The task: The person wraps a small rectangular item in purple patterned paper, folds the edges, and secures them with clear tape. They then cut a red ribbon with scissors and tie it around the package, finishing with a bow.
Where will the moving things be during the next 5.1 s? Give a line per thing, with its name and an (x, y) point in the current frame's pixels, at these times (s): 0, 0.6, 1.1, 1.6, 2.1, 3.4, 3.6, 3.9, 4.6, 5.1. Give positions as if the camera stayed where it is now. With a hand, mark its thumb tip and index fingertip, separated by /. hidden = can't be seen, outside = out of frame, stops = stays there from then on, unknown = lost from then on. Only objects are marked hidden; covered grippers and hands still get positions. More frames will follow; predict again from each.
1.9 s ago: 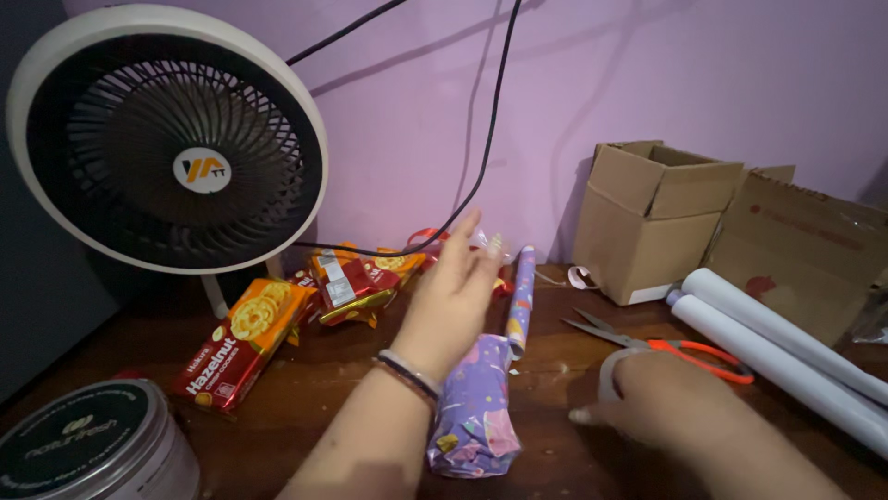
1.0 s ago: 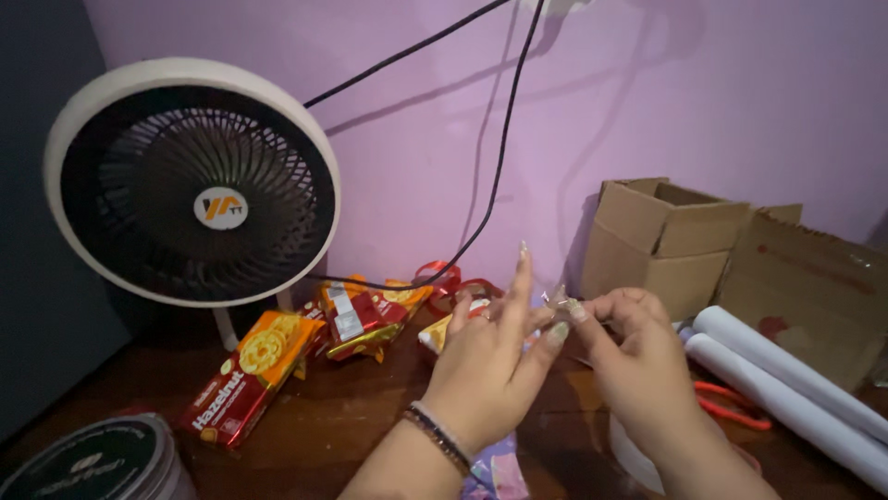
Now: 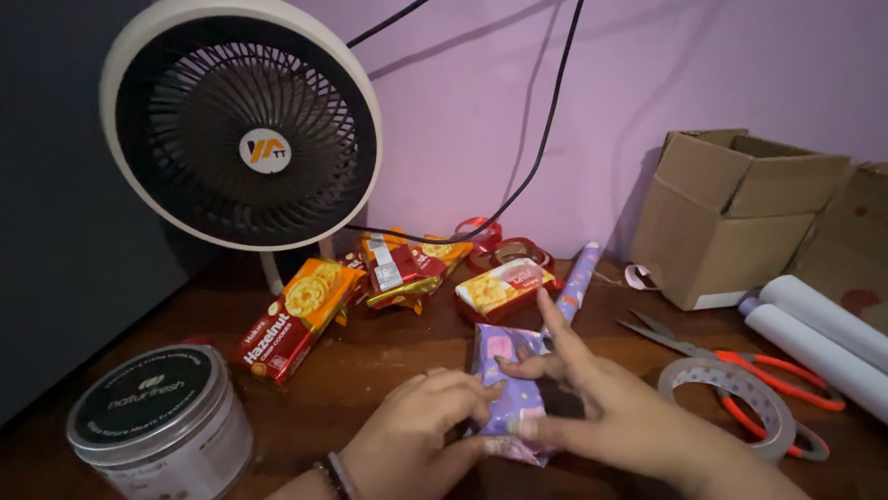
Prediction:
package wrapped in purple patterned paper: (509, 389) (517, 394) (512, 392) (509, 396) (513, 394) (519, 388) (520, 393) (525, 390) (494, 322) (487, 342)
left hand: (488, 450)/(479, 421) (499, 438)/(478, 382) (504, 425)/(484, 389) (498, 407)/(482, 384) (509, 462)/(489, 380) (502, 407)/(502, 352) (493, 411)/(503, 356) (495, 409)/(491, 332) (494, 394)/(499, 330) (472, 326)/(464, 297)
right hand: (524, 429)/(541, 285) (541, 440)/(546, 288) (541, 403)/(533, 375) (524, 423)/(541, 415) (526, 415)/(543, 416) (526, 420)/(552, 413) (529, 421)/(555, 386) (552, 410)/(549, 374) (555, 380)/(540, 331) (490, 395)/(499, 328)

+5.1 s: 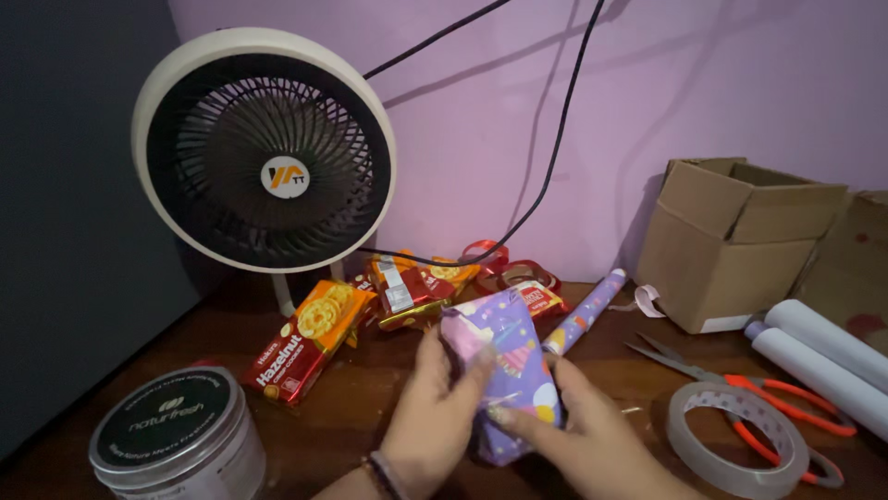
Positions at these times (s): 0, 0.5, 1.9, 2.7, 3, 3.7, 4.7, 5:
package wrapped in purple patterned paper: (502, 372) (517, 343) (536, 428) (528, 445) stops
spool of red ribbon: (502, 268) (502, 268) (511, 274) (584, 233) (522, 319) (481, 336) (523, 461) (517, 450)
left hand: (485, 355)/(475, 326) (500, 339)/(495, 313) (551, 442)/(562, 377) (527, 279)/(545, 277) (526, 270)/(520, 246) (456, 354)/(478, 323) (487, 401)/(490, 344) (548, 351)/(564, 336)
right hand: (502, 425)/(510, 357) (534, 378)/(557, 313) (531, 282)/(533, 299) (600, 264)/(620, 209) (608, 325)/(581, 348) (595, 349)/(581, 298) (584, 343)/(576, 379) (538, 414)/(522, 400)

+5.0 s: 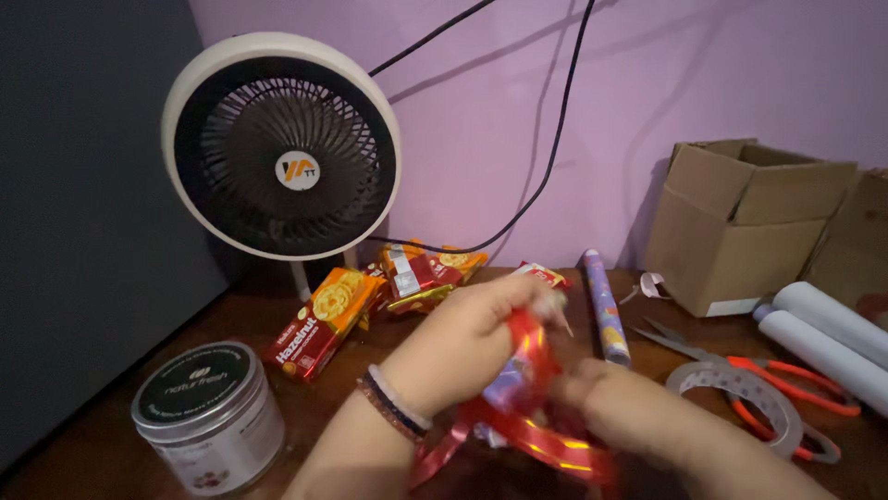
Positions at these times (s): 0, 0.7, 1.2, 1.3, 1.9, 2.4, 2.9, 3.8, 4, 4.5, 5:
orange-handled scissors: (731, 365) (731, 365) (731, 365) (731, 365) (732, 364) (720, 366) (718, 376) (685, 354) (683, 360) (752, 298) (620, 371)
spool of red ribbon: (520, 410) (380, 409) (386, 405) (385, 406) (387, 412) (388, 418) (442, 432) (455, 449) (449, 448) (440, 445) (442, 449)
left hand: (546, 313)/(562, 300) (532, 359)/(495, 333) (540, 342)/(540, 327) (549, 350)/(551, 320) (515, 342)/(543, 308) (511, 333)/(527, 281) (497, 324)/(508, 268) (505, 330)/(516, 272) (507, 339)/(516, 269) (503, 351)/(509, 271) (510, 375)/(525, 279)
right hand: (542, 381)/(528, 370) (624, 290)/(576, 304) (565, 333)/(555, 309) (565, 334)/(553, 311) (762, 388)/(759, 383) (729, 405)/(725, 357) (753, 400)/(734, 363) (708, 388)/(731, 394) (701, 394)/(716, 390) (730, 353)/(740, 316) (642, 408)/(616, 374)

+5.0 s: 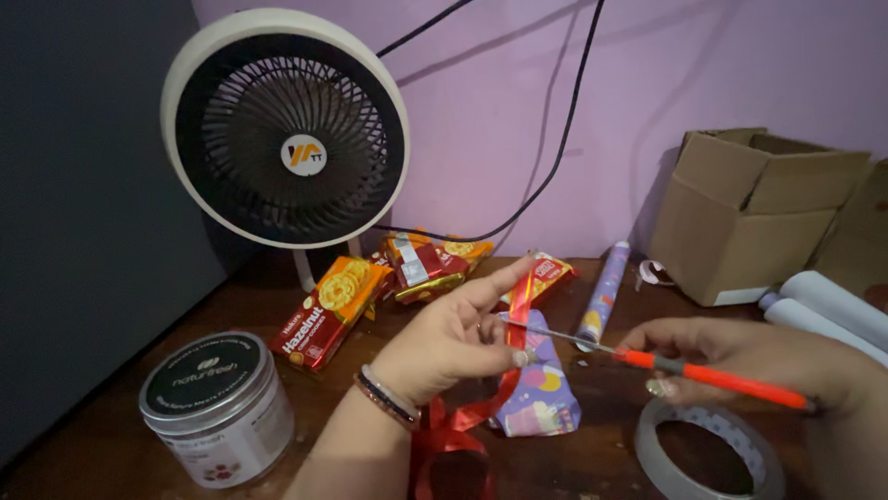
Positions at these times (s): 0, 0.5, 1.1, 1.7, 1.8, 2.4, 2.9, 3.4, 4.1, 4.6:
orange-handled scissors: (631, 358) (623, 366) (617, 338) (608, 373) (608, 370) (607, 338) (580, 339) (571, 340) (567, 334) (558, 319)
spool of red ribbon: (451, 437) (446, 445) (447, 440) (458, 442) (465, 449) (453, 444) (454, 450) (451, 452) (446, 447) (460, 446)
left hand: (520, 362)/(535, 265) (519, 366)/(539, 264) (479, 314)/(485, 235) (478, 305)/(483, 238) (487, 307)/(495, 241) (534, 324)/(544, 338) (531, 339)/(531, 338) (520, 343)/(532, 338) (529, 318)/(550, 309) (519, 303)/(530, 323)
right hand: (651, 395)/(623, 361) (646, 405)/(602, 375) (641, 358)/(608, 347) (630, 419)/(584, 365) (624, 412)/(584, 363) (643, 354)/(591, 359) (630, 325)/(575, 375) (642, 319)/(552, 380) (626, 324)/(554, 380) (630, 312)/(573, 365)

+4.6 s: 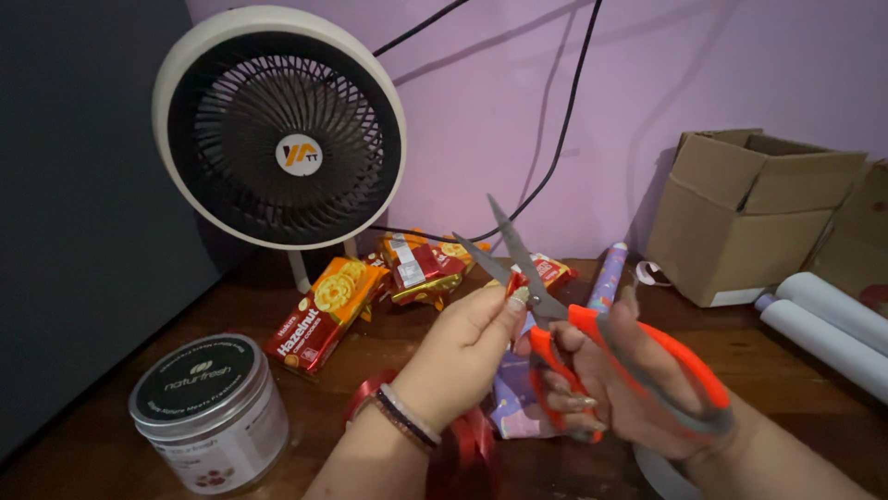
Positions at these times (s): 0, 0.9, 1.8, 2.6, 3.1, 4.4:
orange-handled scissors: (558, 317) (545, 314) (539, 309) (624, 270) (698, 334) (708, 331)
spool of red ribbon: (458, 444) (446, 425) (439, 431) (421, 437) (363, 406) (363, 406)
short piece of red ribbon: hidden hidden hidden (489, 289) (420, 273) (528, 290)
left hand: (517, 301)/(529, 321) (507, 300)/(523, 307) (503, 295)/(512, 308) (469, 290)/(480, 297) (438, 285)/(403, 277) (406, 278)/(413, 257)
right hand: (629, 310)/(572, 363) (630, 297)/(507, 363) (614, 306)/(501, 367) (634, 333)/(609, 336) (681, 335)/(713, 326) (554, 296)/(547, 285)

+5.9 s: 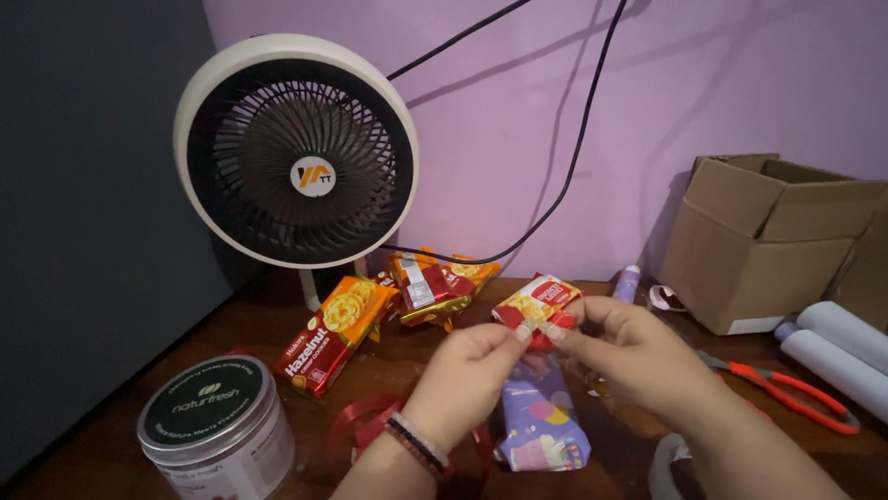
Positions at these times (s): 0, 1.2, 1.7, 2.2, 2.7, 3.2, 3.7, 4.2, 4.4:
roll of clear tape: (680, 469) (680, 469) (680, 469) (680, 469) (680, 469) (680, 469) (680, 469) (723, 499) outside
short piece of red ribbon: (545, 331) (545, 324) (540, 316) (546, 336) (526, 360) (530, 361) (537, 356) (534, 344) (537, 343)
left hand: (526, 331)/(546, 355) (529, 328)/(539, 334) (537, 345)/(528, 337) (552, 363)/(522, 325) (544, 373)/(495, 323) (531, 368)/(515, 361) (531, 373)/(528, 339) (518, 359)/(527, 325) (515, 341)/(512, 309)
right hand: (554, 334)/(545, 331) (556, 330)/(550, 330) (561, 323)/(554, 321) (553, 337)/(538, 336) (543, 361)/(562, 364) (547, 360)/(558, 361) (570, 362)/(572, 360) outside (625, 402)/(658, 396)

